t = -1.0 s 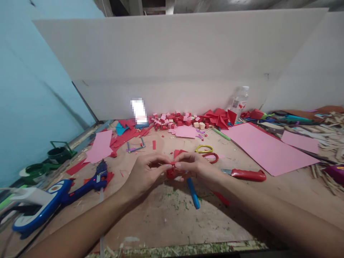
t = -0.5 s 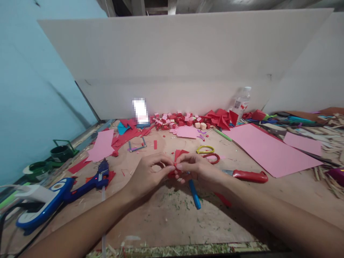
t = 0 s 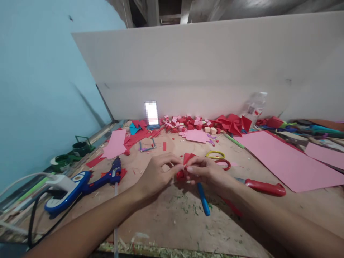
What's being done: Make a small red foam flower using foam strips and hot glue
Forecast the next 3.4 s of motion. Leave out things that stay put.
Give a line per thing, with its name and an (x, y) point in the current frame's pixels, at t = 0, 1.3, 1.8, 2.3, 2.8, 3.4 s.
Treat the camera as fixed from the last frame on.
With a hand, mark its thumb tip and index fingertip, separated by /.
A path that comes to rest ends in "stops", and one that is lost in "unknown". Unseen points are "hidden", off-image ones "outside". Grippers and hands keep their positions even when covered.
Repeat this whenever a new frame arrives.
small red foam flower: (182, 173) (180, 177) (177, 178) stops
blue hot glue gun: (113, 173) hidden (140, 185) stops
right hand: (186, 169)/(187, 169) (182, 173)/(184, 173) (177, 181)/(179, 179) (176, 184)/(178, 181) stops

